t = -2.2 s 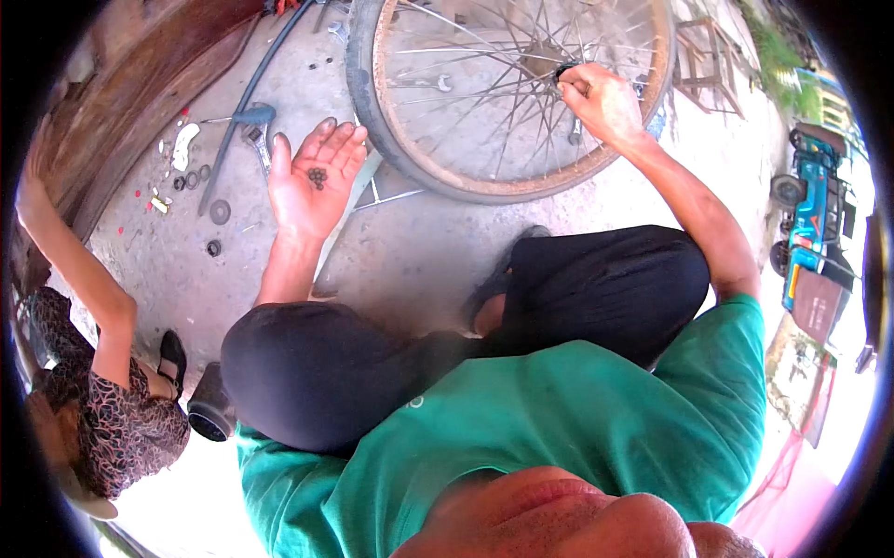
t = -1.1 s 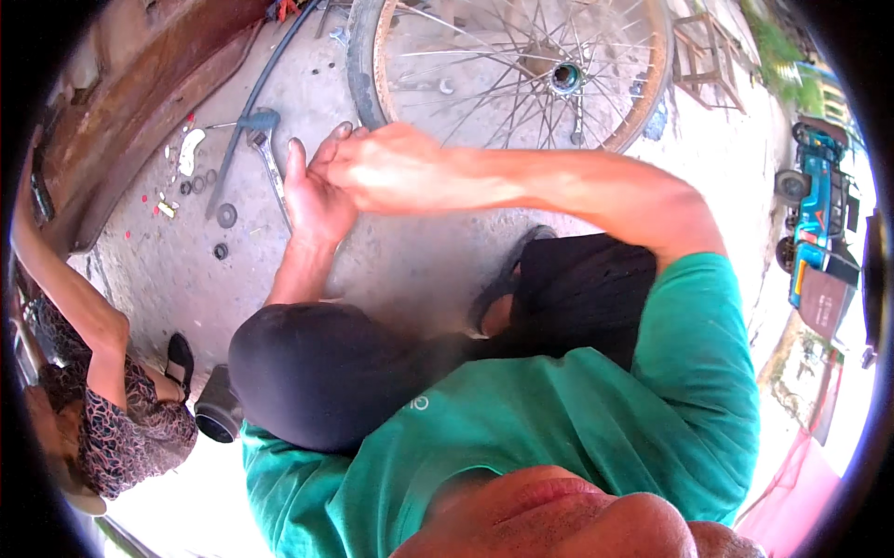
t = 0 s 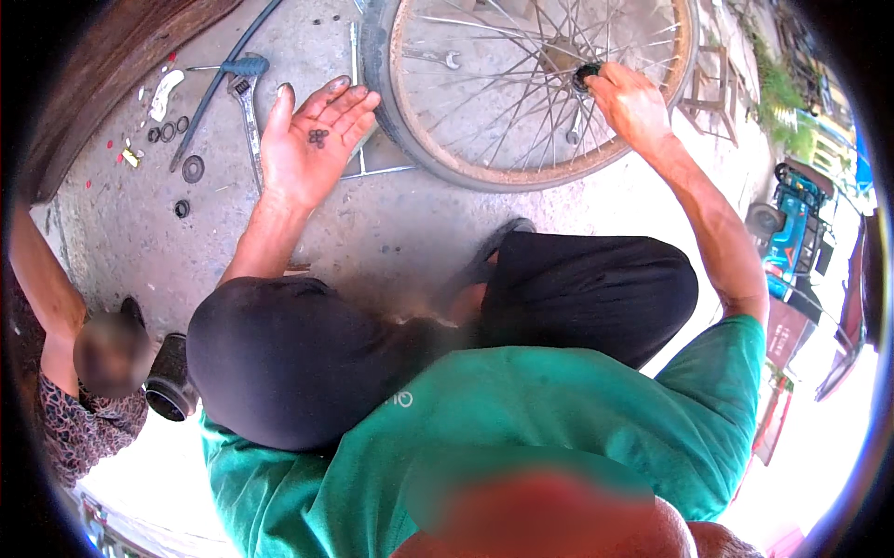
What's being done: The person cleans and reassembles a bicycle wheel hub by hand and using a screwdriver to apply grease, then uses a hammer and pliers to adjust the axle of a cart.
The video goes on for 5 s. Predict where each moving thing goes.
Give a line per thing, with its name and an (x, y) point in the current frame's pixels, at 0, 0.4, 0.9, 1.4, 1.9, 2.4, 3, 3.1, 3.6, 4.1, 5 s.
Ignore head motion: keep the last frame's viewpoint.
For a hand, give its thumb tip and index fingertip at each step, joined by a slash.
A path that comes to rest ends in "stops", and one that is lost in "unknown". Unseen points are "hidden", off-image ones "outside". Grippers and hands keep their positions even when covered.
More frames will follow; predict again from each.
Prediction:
left hand: (283, 88)/(345, 84) (284, 89)/(344, 85) (282, 90)/(342, 85) (283, 87)/(343, 83) (270, 86)/(354, 75) (281, 101)/(355, 88) (293, 103)/(370, 100) (320, 78)/(396, 81) (304, 87)/(371, 81) (300, 92)/(370, 82) (296, 96)/(357, 96)
right hand: (600, 89)/(597, 84) (604, 89)/(604, 79) (598, 85)/(600, 79) (611, 106)/(598, 83) (524, 107)/(513, 84) (341, 149)/(337, 140) (357, 160)/(350, 154) (375, 130)/(370, 120) (353, 130)/(349, 118) (355, 137)/(351, 128) (601, 87)/(601, 85)

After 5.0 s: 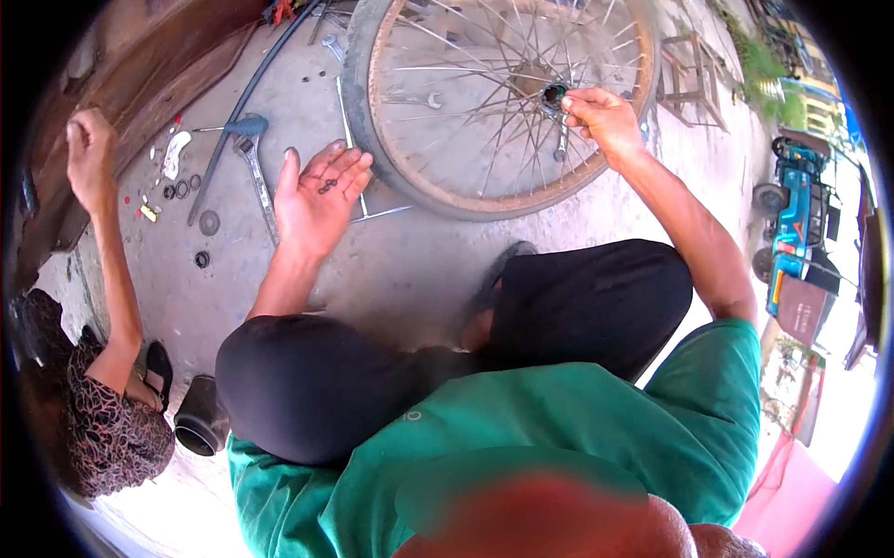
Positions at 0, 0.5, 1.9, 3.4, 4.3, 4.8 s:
right hand: (564, 100)/(566, 98) (550, 98)/(556, 97) (546, 103)/(548, 92) (548, 95)/(554, 87) stops

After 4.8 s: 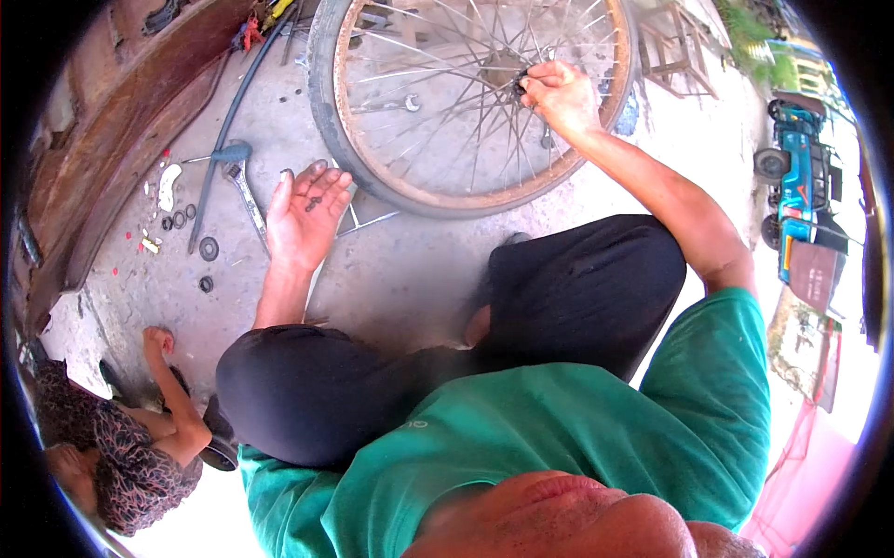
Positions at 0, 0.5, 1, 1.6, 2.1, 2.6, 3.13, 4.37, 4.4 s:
right hand: (526, 82)/(528, 77) (529, 90)/(528, 80) (533, 93)/(525, 83) (526, 99)/(524, 87) (334, 213)/(330, 206) (332, 218)/(332, 212) (328, 213)/(326, 203) (530, 90)/(543, 85) (530, 89)/(544, 85)

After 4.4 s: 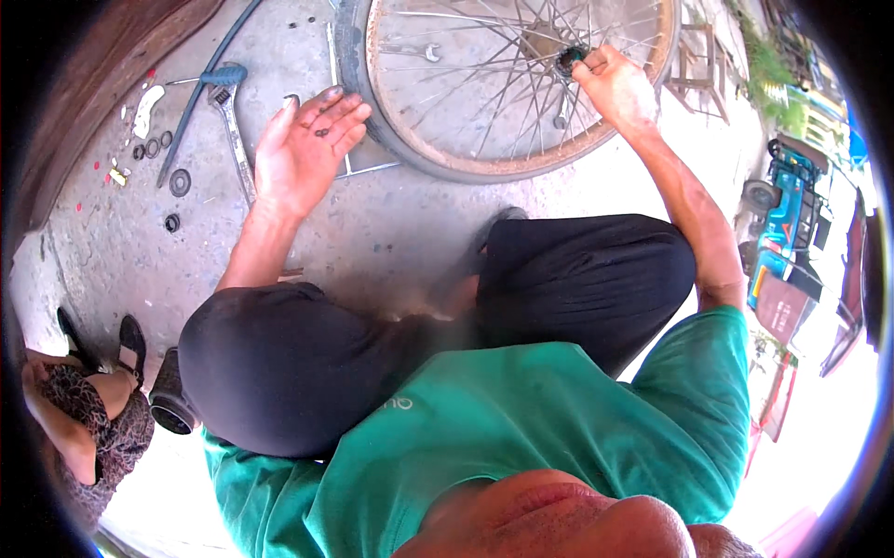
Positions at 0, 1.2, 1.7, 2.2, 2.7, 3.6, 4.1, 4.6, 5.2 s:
small steel ball bearings: (321, 133) hidden hidden (324, 128) (324, 129) hidden hidden (339, 140) (336, 140)
right hand: (577, 67)/(591, 67) (594, 65)/(594, 57) (588, 67)/(592, 62) (577, 60)/(591, 57) (585, 61)/(601, 59) (365, 145)/(355, 128) (372, 156)/(376, 137) (569, 64)/(579, 54) (573, 58)/(584, 55)

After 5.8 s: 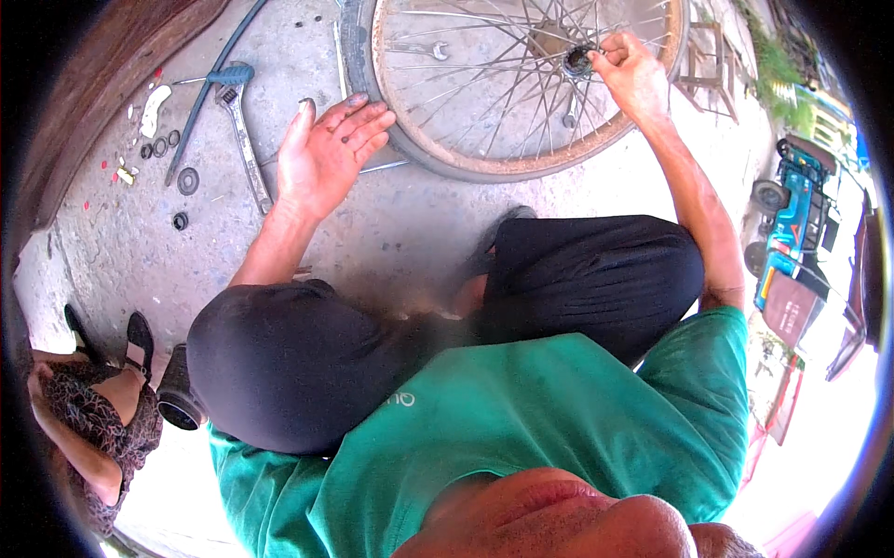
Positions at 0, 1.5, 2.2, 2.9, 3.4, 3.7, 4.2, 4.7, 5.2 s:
left hand: (303, 99)/(364, 100) (294, 106)/(365, 100) (299, 108)/(358, 107) (302, 111)/(353, 105) (307, 117)/(352, 106) (305, 117)/(349, 109) (309, 114)/(354, 105) (329, 103)/(361, 98) (268, 169)/(294, 151)
right hand: (591, 55)/(605, 48) (439, 109)/(437, 90) (580, 60)/(586, 55) (576, 53)/(591, 53) (577, 51)/(598, 48) (580, 52)/(598, 49) (590, 47)/(606, 47) (639, 3)/(646, 8) outside

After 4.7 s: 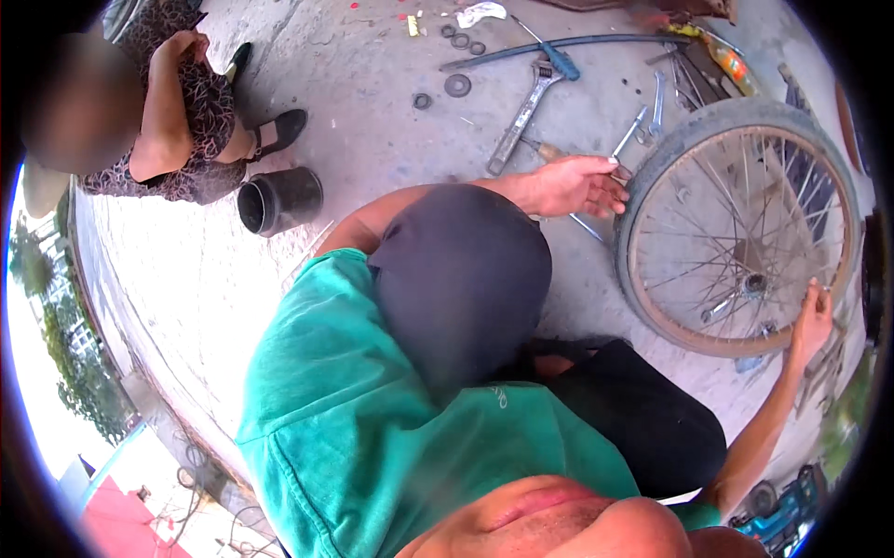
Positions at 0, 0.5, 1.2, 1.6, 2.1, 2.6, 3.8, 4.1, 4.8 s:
left hand: (613, 162)/(628, 180) (530, 149)/(553, 159) (446, 70)/(441, 46) (448, 68)/(444, 44) (534, 141)/(540, 90) (527, 140)/(525, 92) (533, 146)/(544, 132) stops
right hand: (813, 284)/(814, 290) (729, 157)/(733, 153) (593, 152)/(602, 145) (613, 164)/(620, 159) (570, 139)/(564, 149) (546, 139)/(546, 156) (756, 279)/(764, 284) stops

